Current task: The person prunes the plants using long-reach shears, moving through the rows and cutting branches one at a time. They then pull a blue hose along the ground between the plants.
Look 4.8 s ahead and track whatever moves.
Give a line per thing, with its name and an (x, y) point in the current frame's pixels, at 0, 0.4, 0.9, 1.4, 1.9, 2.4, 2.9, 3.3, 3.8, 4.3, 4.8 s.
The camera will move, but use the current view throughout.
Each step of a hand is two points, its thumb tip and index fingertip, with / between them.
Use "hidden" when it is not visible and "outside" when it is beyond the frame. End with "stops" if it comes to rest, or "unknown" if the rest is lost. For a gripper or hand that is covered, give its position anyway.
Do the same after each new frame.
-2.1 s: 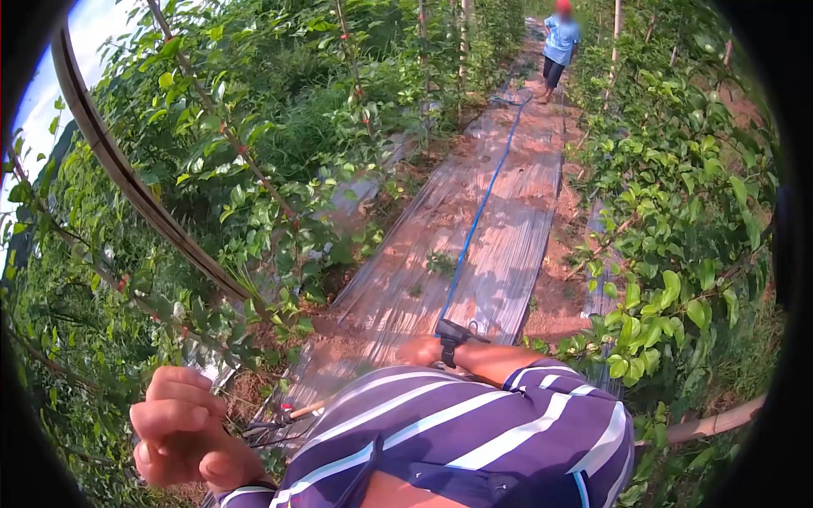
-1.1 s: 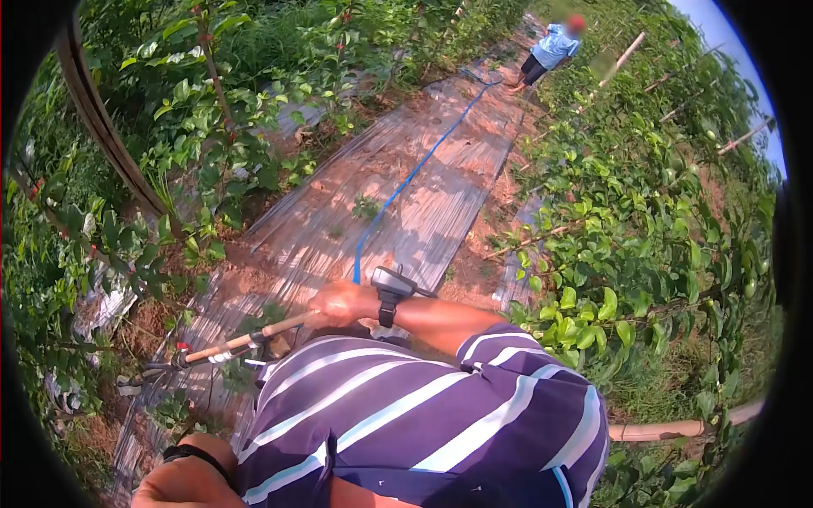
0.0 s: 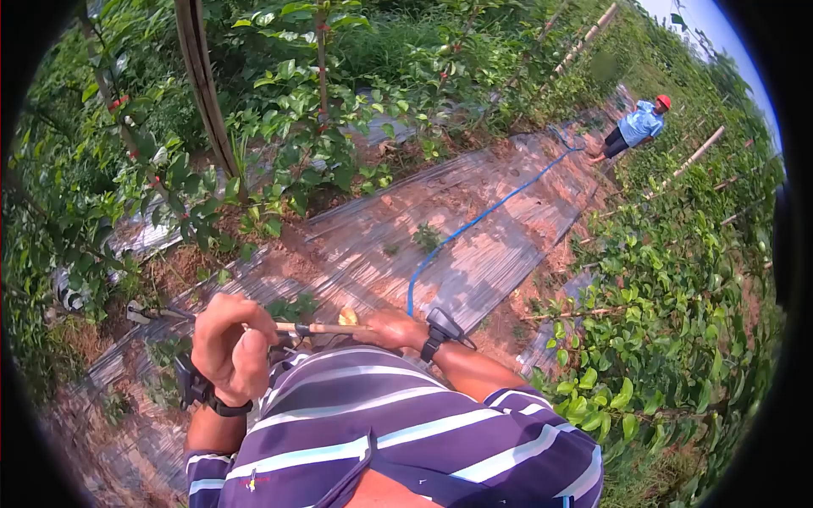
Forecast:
long-reach pole tool with wooden handle: (282, 328) (235, 331) (214, 320) (225, 318) (253, 336) (262, 340) (211, 326) (196, 329) (204, 324) (240, 318) (232, 322)
blue hose: (474, 222) (457, 238) (413, 229) (422, 185) (471, 200) (477, 206) (389, 209) (336, 222) (416, 208) (493, 220) (480, 221)
left hand: (251, 338)/(244, 312) (236, 342)/(240, 341) (226, 334)/(235, 336) (204, 308)/(208, 311) (228, 325)/(226, 326) (227, 327)/(228, 329) (202, 314)/(206, 321) (195, 316)/(199, 322) (203, 311)/(208, 317) (218, 308)/(221, 313) (216, 319)/(226, 327)
right hand: (360, 339)/(368, 331) (361, 336)/(367, 331) (347, 327)/(360, 325) (340, 338)/(350, 342) (370, 361)/(369, 359) (376, 344)/(391, 363) (344, 347)/(359, 345) (314, 362)/(339, 357) (312, 348)/(333, 342) (346, 325)/(351, 322) (342, 332)/(354, 332)

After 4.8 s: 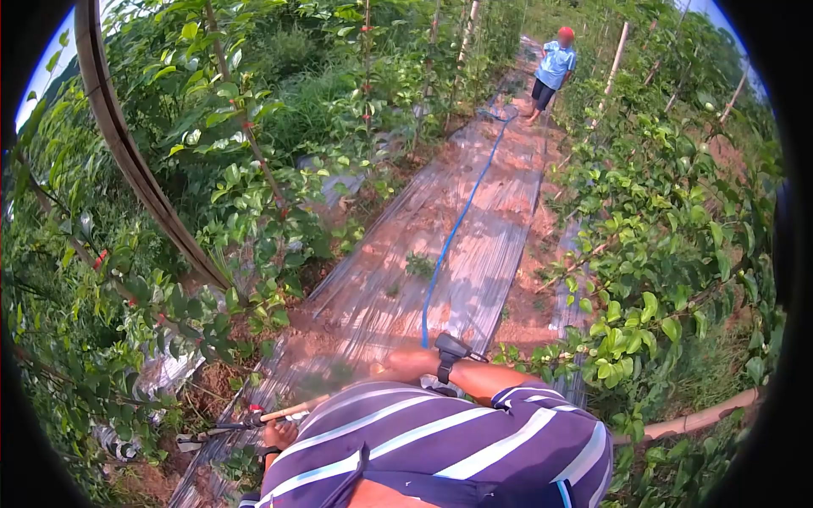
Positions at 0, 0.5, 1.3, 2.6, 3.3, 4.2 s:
long-reach pole tool with wooden handle: (286, 411) (277, 418) (271, 425) (285, 429) (266, 436) (204, 496)
blue hose: (452, 234) (424, 232) (391, 258) (360, 290) (360, 300) (255, 426)
left hand: (270, 416)/(281, 420) (254, 416)/(264, 423) (256, 418)/(263, 419) (298, 431)/(298, 433) (257, 430)/(262, 431) (199, 485)/(205, 486)
right hand: (383, 377)/(394, 373) (373, 394)/(383, 383) (375, 407)/(394, 395) (398, 392)/(413, 400) (380, 393)/(399, 391) (278, 503)/(288, 498)

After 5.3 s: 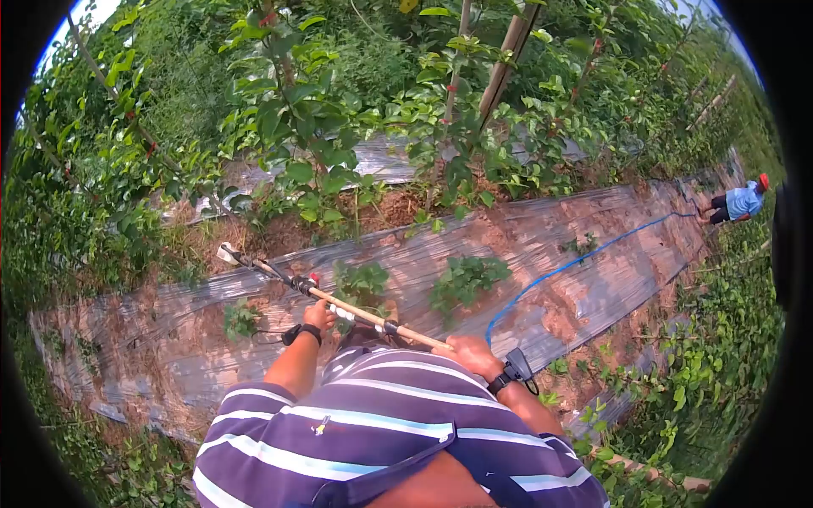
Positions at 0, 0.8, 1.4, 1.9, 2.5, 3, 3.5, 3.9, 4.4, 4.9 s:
long-reach pole tool with wooden handle: (333, 300) (338, 316) (299, 315) (314, 320) (340, 326) (310, 322) (267, 324) (282, 336) (300, 348) (294, 342)
blue hose: (568, 265) (607, 281) (574, 269) (591, 273) (599, 280) (555, 278) (420, 300) (424, 308) (475, 319) (470, 318)
left hand: (325, 298)/(326, 304) (314, 305)/(314, 308) (281, 310)/(286, 313) (293, 298)/(294, 302) (305, 316)/(308, 320) (293, 319)/(293, 324) (274, 308)/(288, 317) (285, 316)/(288, 321) (304, 335)/(299, 337) (292, 323)/(295, 326)
right hand: (437, 352)/(451, 353) (428, 368)/(441, 367) (401, 381)/(420, 382) (404, 384)/(422, 388) (423, 382)/(436, 383) (408, 390)/(423, 397) (345, 425)/(367, 433) (367, 435)/(380, 440) (411, 424)/(413, 443) (409, 421)/(423, 429)

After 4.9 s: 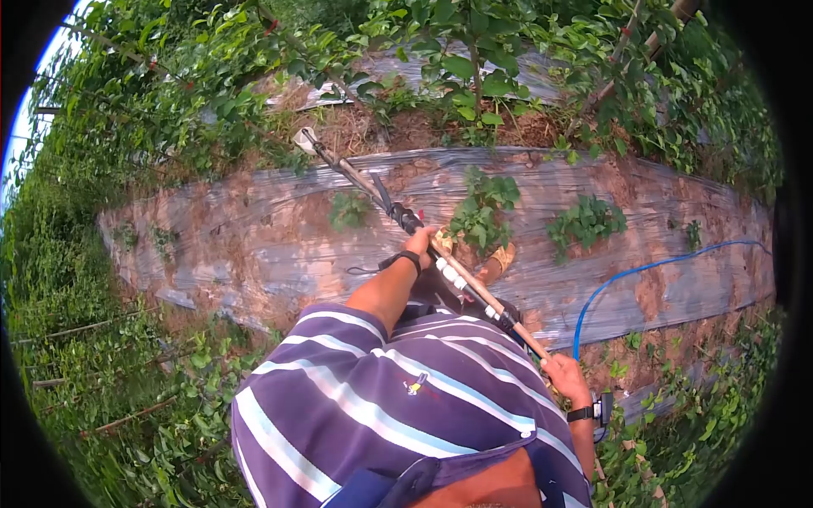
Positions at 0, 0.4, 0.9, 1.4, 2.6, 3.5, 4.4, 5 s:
long-reach pole tool with wooden handle: (440, 250) (413, 232) (405, 225) (395, 223) (417, 246) (425, 265) (420, 247) (414, 246)
blue hose: (629, 272) (607, 251) (582, 226) (567, 232) (583, 243) (597, 270) (585, 257) (579, 245)
left hand: (433, 227)/(433, 230) (414, 206)/(413, 211) (412, 205)/(414, 209) (404, 201)/(406, 206) (419, 226)/(422, 230) (427, 249)/(416, 250) (423, 228)/(430, 230) (418, 231)/(422, 232)
right hand: (544, 361)/(550, 371) (503, 356)/(520, 365) (481, 350)/(497, 361) (467, 351)/(481, 361) (491, 371)/(497, 376) (519, 370)/(511, 386) (500, 368)/(516, 375) (493, 366)/(505, 374)

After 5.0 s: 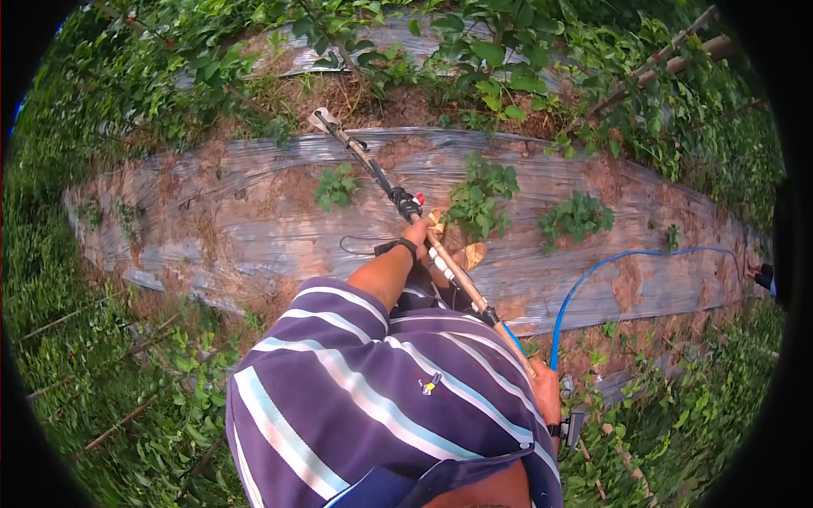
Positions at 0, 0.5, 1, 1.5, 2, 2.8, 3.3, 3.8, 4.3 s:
long-reach pole tool with wooden handle: (434, 241) (433, 245) (435, 249) (436, 251) (445, 257) (442, 256) (382, 246) (294, 208) (290, 205)
blue hose: (607, 259) (604, 257) (604, 265) (603, 265) (607, 270) (616, 290) (591, 285) (470, 254) (455, 223)
left hand: (430, 221)/(432, 222) (430, 224)/(434, 226) (430, 226)/(434, 228) (428, 228)/(430, 229) (441, 239)/(435, 237) (433, 235)/(432, 237) (379, 225)/(377, 227) (304, 188)/(304, 192) (300, 198)/(304, 204)
right hand: (523, 368)/(533, 374) (518, 369)/(529, 378) (516, 373)/(526, 379) (515, 374)/(522, 375) (522, 373)/(523, 378) (541, 367)/(545, 373) (498, 348)/(513, 352) (351, 295)/(372, 301) (355, 295)/(374, 300)

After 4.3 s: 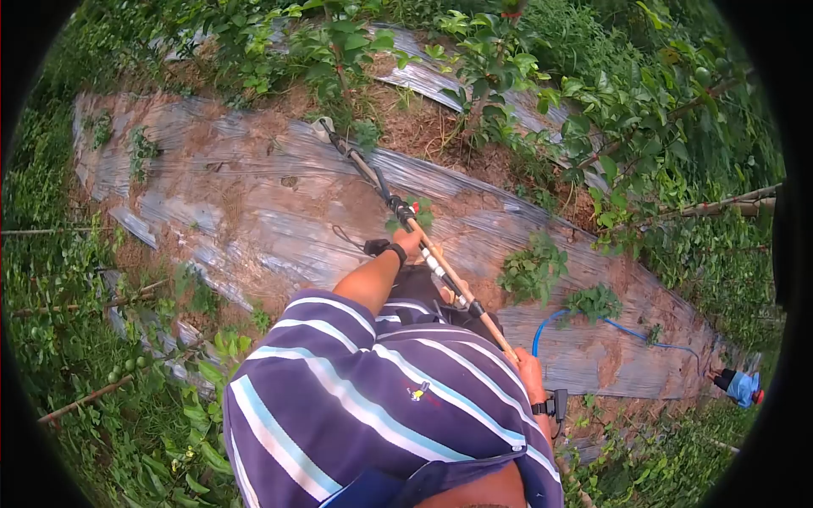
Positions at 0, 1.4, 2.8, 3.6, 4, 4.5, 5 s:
long-reach pole tool with wooden handle: (427, 243) (371, 246) (370, 247) (366, 254) (365, 253) (354, 239) (361, 247)
blue hose: (607, 320) (555, 334) (551, 329) (598, 366) (587, 362) (527, 319) (533, 317)
left hand: (420, 232)/(417, 238) (370, 224)/(381, 233) (376, 220)/(373, 227) (368, 217)/(362, 218) (367, 217)/(362, 218) (366, 218)/(364, 222) (367, 224)/(374, 230)
right hand: (504, 355)/(513, 360) (429, 396)/(441, 407) (433, 389)/(446, 399) (409, 387)/(422, 394) (407, 386)/(421, 393) (403, 383)/(416, 394) (411, 386)/(421, 398)

